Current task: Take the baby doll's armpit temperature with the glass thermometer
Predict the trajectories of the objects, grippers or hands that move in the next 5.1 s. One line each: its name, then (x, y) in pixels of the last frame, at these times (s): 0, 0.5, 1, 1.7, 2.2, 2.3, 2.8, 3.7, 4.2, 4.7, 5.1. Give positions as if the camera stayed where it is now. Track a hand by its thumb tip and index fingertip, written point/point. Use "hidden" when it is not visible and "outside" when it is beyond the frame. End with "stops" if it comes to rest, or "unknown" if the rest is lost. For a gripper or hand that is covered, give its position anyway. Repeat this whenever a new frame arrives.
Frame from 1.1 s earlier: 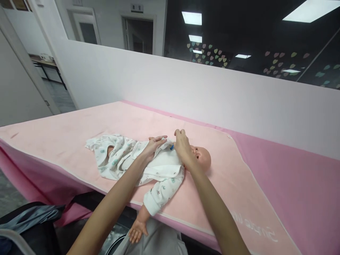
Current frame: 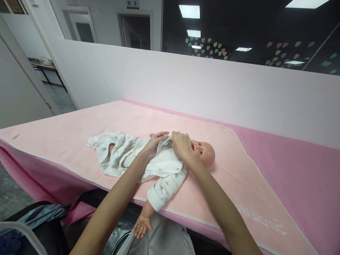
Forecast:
glass thermometer with blue end: hidden hidden hidden hidden hidden hidden hidden hidden hidden (183, 131) (172, 131)
left hand: (169, 137)/(169, 133) (165, 132)/(164, 132) (175, 139)/(173, 140) (177, 139)/(170, 143) (179, 141)/(169, 141) (180, 143)/(170, 141) (180, 144)/(170, 139) (173, 138)/(171, 133) (171, 137)/(170, 129) (172, 145)/(177, 133) (162, 133)/(163, 135)
right hand: (175, 140)/(173, 139) (177, 142)/(174, 143) (182, 154)/(183, 156) (194, 135)/(197, 142) (194, 138)/(202, 141) (193, 140)/(202, 142) (193, 140)/(201, 142) (181, 149)/(178, 149) (188, 141)/(185, 147) (196, 120)/(194, 119) (187, 125)/(186, 121)

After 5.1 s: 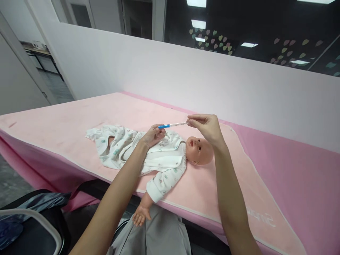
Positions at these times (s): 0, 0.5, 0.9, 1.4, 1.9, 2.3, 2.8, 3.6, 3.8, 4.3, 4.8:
glass thermometer with blue end: (173, 125) (207, 139) (196, 179) hidden hidden hidden (190, 170) stops
left hand: (162, 127)/(163, 129) (178, 149)/(179, 146) (177, 145)/(177, 145) (176, 144)/(176, 145) (174, 143)/(176, 145) (171, 151)/(175, 149) (172, 148)/(174, 148) (174, 147)/(176, 145) (174, 147)/(176, 145) (171, 139)/(172, 138) (162, 154)/(164, 148)
right hand: (188, 120)/(188, 116) (225, 134)/(220, 128) (202, 194)/(193, 195) (175, 153)/(174, 156) (175, 147)/(171, 143) (175, 148)/(170, 142) (178, 149)/(173, 144) (176, 150)/(173, 147) (176, 151)/(173, 147) (175, 151)/(170, 147) (165, 152)/(160, 149)

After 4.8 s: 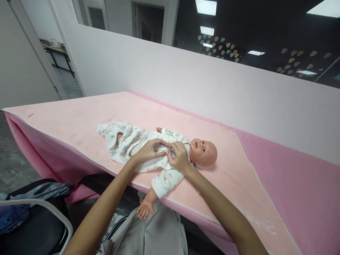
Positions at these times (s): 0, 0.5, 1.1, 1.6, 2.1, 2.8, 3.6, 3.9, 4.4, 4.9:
left hand: (168, 153)/(169, 148) (165, 151)/(168, 150) (165, 150)/(168, 149) (166, 149)/(166, 150) (164, 148)/(167, 148) (159, 151)/(164, 147) (151, 152)/(155, 148) stops
right hand: (171, 152)/(166, 149) (170, 150)/(168, 149) (171, 148)/(169, 149) (170, 149)/(169, 150) (166, 151)/(167, 146) (168, 152)/(165, 152) (153, 150)/(154, 149) stops

